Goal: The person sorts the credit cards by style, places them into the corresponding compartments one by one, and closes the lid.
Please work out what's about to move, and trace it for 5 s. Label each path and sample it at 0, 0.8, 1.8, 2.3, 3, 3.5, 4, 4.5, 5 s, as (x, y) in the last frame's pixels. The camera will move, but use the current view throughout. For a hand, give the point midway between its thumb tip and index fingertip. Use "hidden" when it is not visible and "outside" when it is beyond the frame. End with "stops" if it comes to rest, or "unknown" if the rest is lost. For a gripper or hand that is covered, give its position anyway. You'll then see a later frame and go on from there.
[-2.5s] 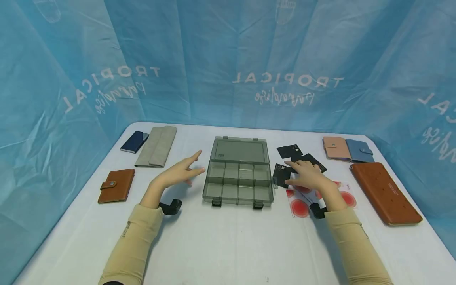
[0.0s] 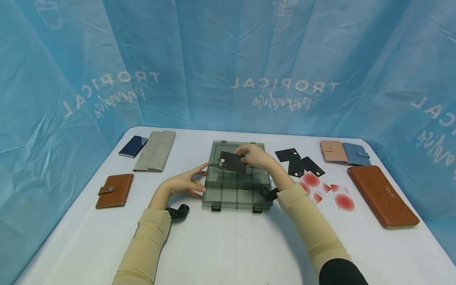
black credit card: (232, 162) (220, 178) stops
black credit card: (287, 155) (287, 155) (287, 155) (287, 155) (285, 156) (281, 150) (269, 147) (253, 172) (252, 179)
right hand: (232, 156) (223, 169) (235, 157) (276, 147) (285, 156) (281, 145) (269, 142) (248, 164) (247, 171)

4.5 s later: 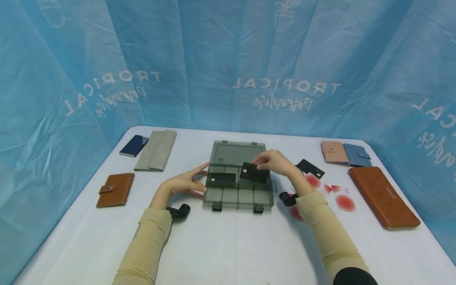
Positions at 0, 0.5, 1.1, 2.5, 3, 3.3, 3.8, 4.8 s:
black credit card: (254, 173) (253, 179) stops
black credit card: (296, 170) (296, 170) (296, 170) (291, 171) (286, 169) (285, 167) (263, 155) (222, 178)
right hand: (250, 164) (248, 171) (250, 172) (285, 171) (280, 166) (282, 156) (263, 145) (227, 171)

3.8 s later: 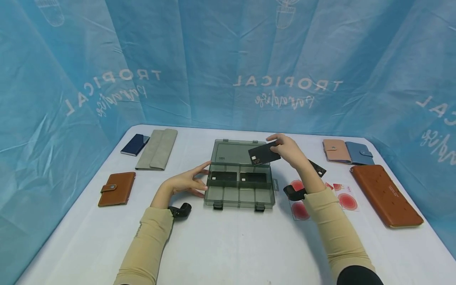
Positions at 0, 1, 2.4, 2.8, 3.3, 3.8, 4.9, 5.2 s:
black credit card: (264, 154) (224, 177) stops
black credit card: (317, 169) (317, 169) hidden (310, 167) (303, 165) (296, 159) (257, 173) (255, 179)
right hand: (264, 143) (228, 170) (281, 157) (294, 161) (292, 162) (285, 151) (260, 165) (256, 172)

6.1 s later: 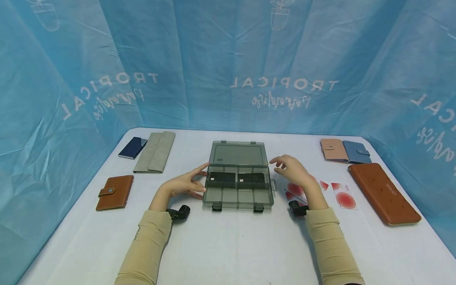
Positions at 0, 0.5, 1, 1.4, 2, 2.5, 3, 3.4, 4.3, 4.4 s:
red and white credit card: (298, 190) (298, 190) (296, 184) (294, 168) (236, 180) (223, 195) stops
right hand: (267, 167) (286, 180) (284, 181) (283, 159) (242, 169) (229, 189) (226, 193) (231, 188) (292, 201) (294, 206)

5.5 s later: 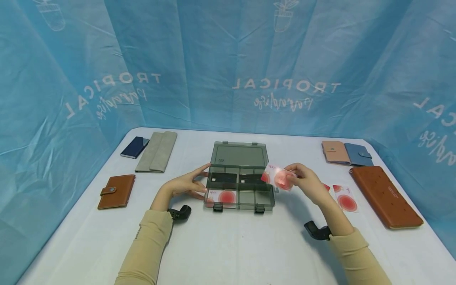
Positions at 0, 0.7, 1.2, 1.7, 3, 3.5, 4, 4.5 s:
red and white credit card: (278, 177) (254, 198) stops
red and white credit card: (315, 185) (315, 185) (315, 185) hidden (299, 176) (271, 174) (234, 190) (224, 197)
right hand: (280, 174) (256, 193) (257, 192) (285, 179) (290, 166) (270, 158) (238, 182) (230, 192)

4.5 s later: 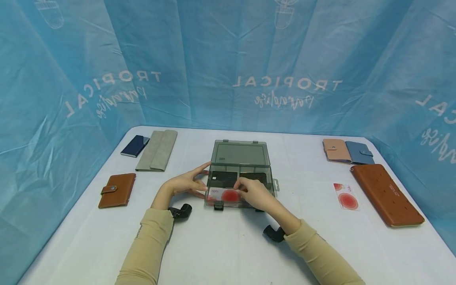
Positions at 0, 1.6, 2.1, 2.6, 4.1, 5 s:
red and white credit card: (346, 197) hidden (299, 186) (296, 187) (255, 196) (256, 197)

